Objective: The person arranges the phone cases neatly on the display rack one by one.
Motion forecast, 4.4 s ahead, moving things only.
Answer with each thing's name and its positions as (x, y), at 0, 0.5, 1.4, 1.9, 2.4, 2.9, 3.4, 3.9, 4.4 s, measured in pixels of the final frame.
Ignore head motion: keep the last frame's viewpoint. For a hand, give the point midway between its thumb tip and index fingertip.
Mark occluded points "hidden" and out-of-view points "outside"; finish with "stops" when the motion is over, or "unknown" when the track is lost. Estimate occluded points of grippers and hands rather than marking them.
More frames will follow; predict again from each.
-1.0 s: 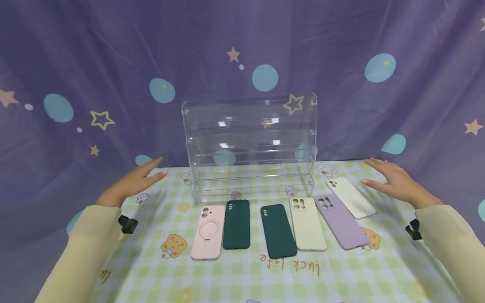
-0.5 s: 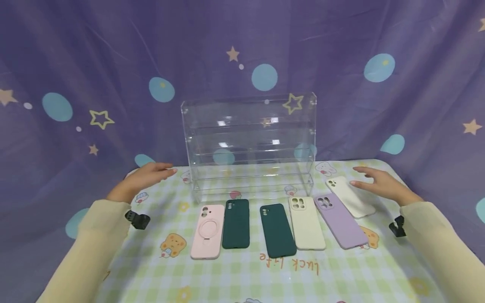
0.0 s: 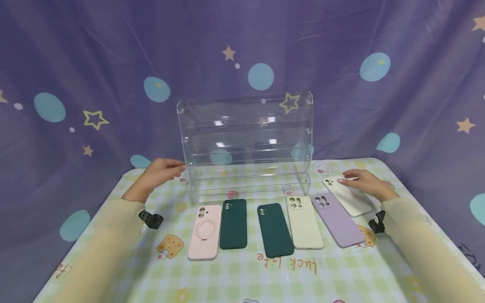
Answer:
white phone case with two lens holes: (348, 196) (348, 196) (345, 196) (343, 198) (345, 198) (360, 196) (360, 178) (348, 150) (311, 116)
right hand: (335, 177) (332, 178) (336, 186) (336, 189) (338, 188) (350, 182) (353, 164) (347, 138) (316, 106)

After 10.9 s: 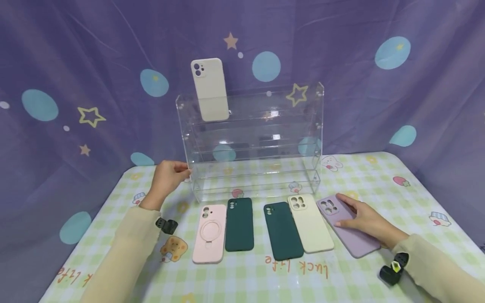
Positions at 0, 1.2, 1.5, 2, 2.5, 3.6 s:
lilac phone case: (349, 226) (349, 226) (355, 222) (344, 195) (316, 149) (285, 43)
right hand: (329, 208) (336, 202) (342, 195) (338, 172) (314, 128) (293, 22)

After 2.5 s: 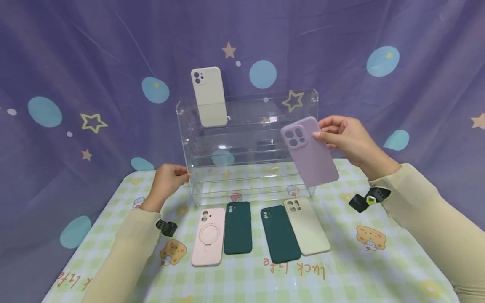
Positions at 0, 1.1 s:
lilac phone case: (309, 151) (279, 53)
right hand: (309, 132) (287, 33)

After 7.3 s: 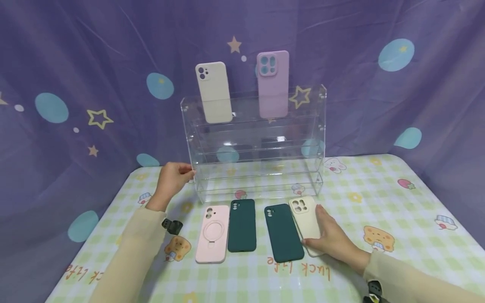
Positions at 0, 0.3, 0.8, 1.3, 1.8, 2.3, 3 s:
cream phone case with large camera cutout: (310, 226) (314, 225) (316, 225) (320, 224) (318, 203) (284, 159) (240, 106)
right hand: (305, 222) (311, 224) (315, 223) (318, 213) (318, 194) (289, 157) (245, 110)

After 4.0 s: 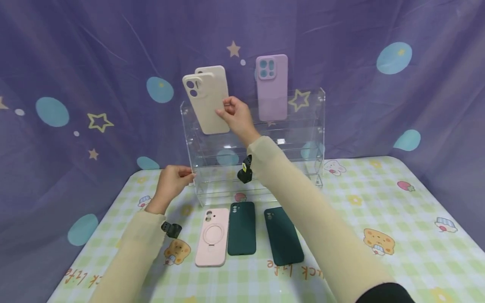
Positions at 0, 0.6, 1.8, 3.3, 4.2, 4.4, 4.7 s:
cream phone case with large camera cutout: (207, 104) (205, 115) (211, 126) stops
right hand: (212, 109) (207, 118) (218, 128) (267, 192) (267, 211) (264, 215) (264, 218)

